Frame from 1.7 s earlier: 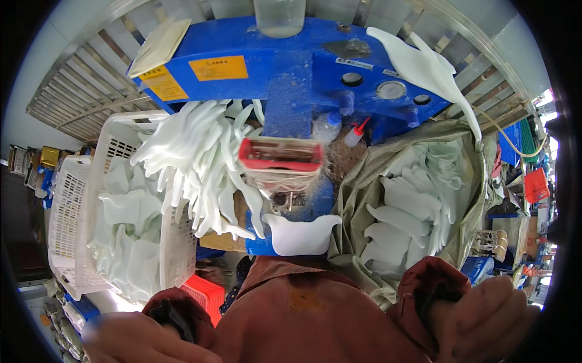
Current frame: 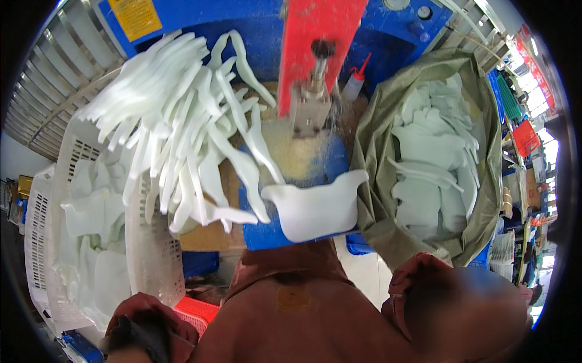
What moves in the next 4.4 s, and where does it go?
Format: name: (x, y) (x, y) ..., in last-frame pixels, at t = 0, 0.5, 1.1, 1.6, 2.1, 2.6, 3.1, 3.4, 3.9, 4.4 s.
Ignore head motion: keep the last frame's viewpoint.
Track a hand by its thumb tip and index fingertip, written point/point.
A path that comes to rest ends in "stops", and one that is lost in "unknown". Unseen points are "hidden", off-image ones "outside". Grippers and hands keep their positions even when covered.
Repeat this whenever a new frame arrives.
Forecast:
wide white foam panel: (316, 211) (316, 211) (316, 211) (316, 211) (316, 211) (316, 211) (316, 211) (316, 211) (315, 218) (278, 248)

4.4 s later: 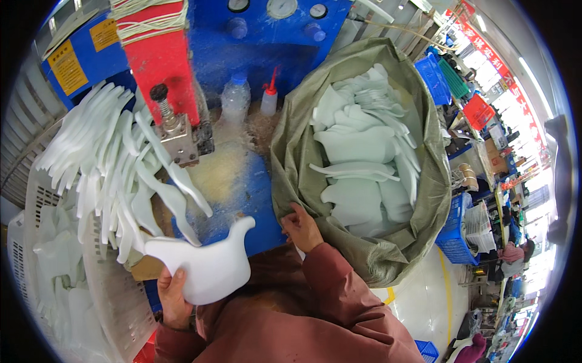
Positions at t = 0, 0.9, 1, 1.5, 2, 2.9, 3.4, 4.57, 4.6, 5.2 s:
wide white foam panel: (209, 269) (229, 277) (229, 277) (210, 268) (201, 239) (156, 231) (172, 223) (208, 189) (205, 189) (222, 196)
left hand: (181, 270)/(182, 254) (204, 275)/(209, 262) (205, 275)/(210, 262) (177, 264)/(180, 249) (157, 240)/(157, 223) (123, 244)/(112, 217) (135, 234)/(129, 209) (168, 197)/(166, 176) (165, 197)/(163, 176) (181, 203)/(173, 177)
right hand: (282, 223)/(286, 208) (301, 224)/(314, 208) (300, 236)/(309, 221) (277, 233)/(272, 219) (246, 217)/(241, 208) (201, 194)/(193, 193) (220, 188)/(211, 181) (257, 159)/(249, 155) (254, 159)/(246, 156) (272, 171)/(265, 165)

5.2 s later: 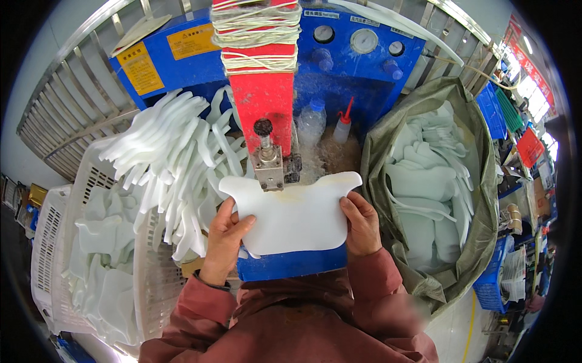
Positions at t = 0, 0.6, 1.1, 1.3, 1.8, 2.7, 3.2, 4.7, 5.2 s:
wide white foam panel: (293, 218) (316, 228) (330, 233) (314, 253) (296, 265) stops
narrow wavy white foam strip: (249, 186) (249, 186) (249, 186) (249, 186) (249, 186) (279, 200) (288, 293) (312, 275) (302, 260)
left hand: (252, 218)/(246, 192) (277, 228)/(270, 199) (294, 234)/(290, 210) (283, 253)/(280, 239) (249, 271)/(248, 259) (262, 280)/(264, 266) (275, 288)/(278, 271) (269, 276)/(263, 261) (257, 260)/(257, 249)
right hand: (342, 201)/(336, 194) (366, 211)/(359, 203) (378, 222)/(373, 214) (361, 240)/(356, 236) (327, 234)/(336, 238) (297, 207)/(300, 206) (300, 312)/(296, 291) (328, 296)/(319, 277) (316, 282)/(305, 262)

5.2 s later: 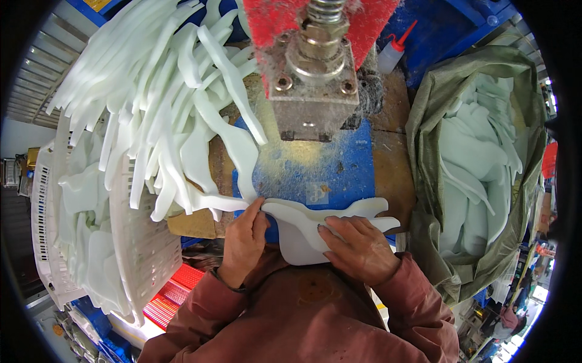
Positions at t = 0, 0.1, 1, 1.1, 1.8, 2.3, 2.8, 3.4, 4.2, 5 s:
narrow wavy white foam strip: (323, 231) (322, 228) (323, 221) (322, 222) (325, 218) (332, 222) (328, 220) (331, 217) stops
left hand: (261, 215)/(262, 198) (263, 213)/(263, 201) (265, 208)/(263, 204) (265, 207)/(262, 204) (301, 220)/(305, 206) (300, 219)/(303, 207) (300, 220)/(302, 209) (338, 232)/(346, 214) (341, 231)/(347, 213) (343, 224)/(346, 212)
right hand: (333, 253)/(324, 230) (331, 251)/(321, 227) (326, 237)/(320, 216) (325, 235)/(319, 216) (327, 229)/(321, 215) (371, 214)/(370, 207) (365, 209)/(364, 201) (369, 210)/(375, 198) (379, 204)/(381, 200) (375, 201)/(380, 199)

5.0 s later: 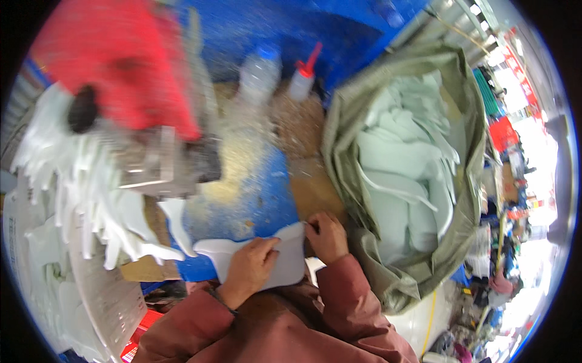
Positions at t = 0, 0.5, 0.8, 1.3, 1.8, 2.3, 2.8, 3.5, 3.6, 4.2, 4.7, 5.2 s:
wide white foam panel: (264, 259) (268, 253) (267, 265) (266, 288) (264, 315) (227, 306) (51, 244) hidden hidden hidden hidden hidden
narrow wavy white foam strip: (257, 246) (264, 238) (263, 251) (262, 277) (261, 309) (223, 305) (54, 235) hidden hidden hidden hidden hidden
wide white foam panel: (399, 186) (399, 186) (399, 186) (399, 186) (399, 186) (399, 186) (388, 183) (254, 300) (219, 307) (183, 277) (144, 266) (163, 253)
left hand: (276, 253)/(277, 241) (289, 247)/(284, 240) (288, 242)/(285, 226) (266, 298)/(276, 270) (247, 316)/(235, 298) (170, 311)/(170, 283) (50, 288)/(36, 267) (235, 317)/(219, 264) (202, 279)/(192, 254) (156, 275)/(144, 244) (120, 259)/(111, 230) (137, 248)/(128, 217)
right hand: (307, 225)/(312, 222) (314, 219)/(313, 218) (322, 227)/(322, 220) (309, 307)/(298, 298) (279, 322)/(266, 313) (285, 308)/(269, 290) (381, 181)/(380, 176) (273, 293)/(245, 279) (288, 262)/(274, 249) (242, 225)/(237, 210) (204, 217)/(198, 208) (231, 206)/(223, 186)

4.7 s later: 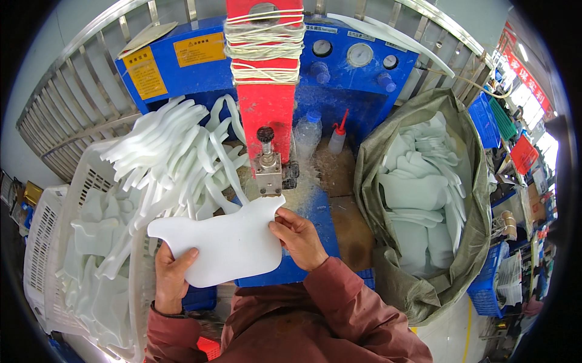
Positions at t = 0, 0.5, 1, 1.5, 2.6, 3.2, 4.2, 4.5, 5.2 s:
wide white foam panel: (226, 246) (241, 240) (265, 223) (273, 210) (308, 229) (328, 236) (301, 233) (303, 229) (318, 251)
left hand: (195, 250)/(190, 229) (212, 243)/(207, 222) (233, 228)/(230, 207) (234, 216)/(232, 196) (271, 232)/(268, 210) (294, 237)/(293, 223) (266, 238)/(266, 218) (266, 233)/(266, 213) (283, 254)/(284, 240)
right hand: (270, 225)/(265, 220) (289, 220)/(283, 208) (310, 211)/(307, 199) (316, 198)/(315, 187) (355, 222)/(351, 209) (373, 235)/(371, 221) (345, 227)/(342, 217) (349, 222)/(346, 212) (360, 248)/(358, 239)

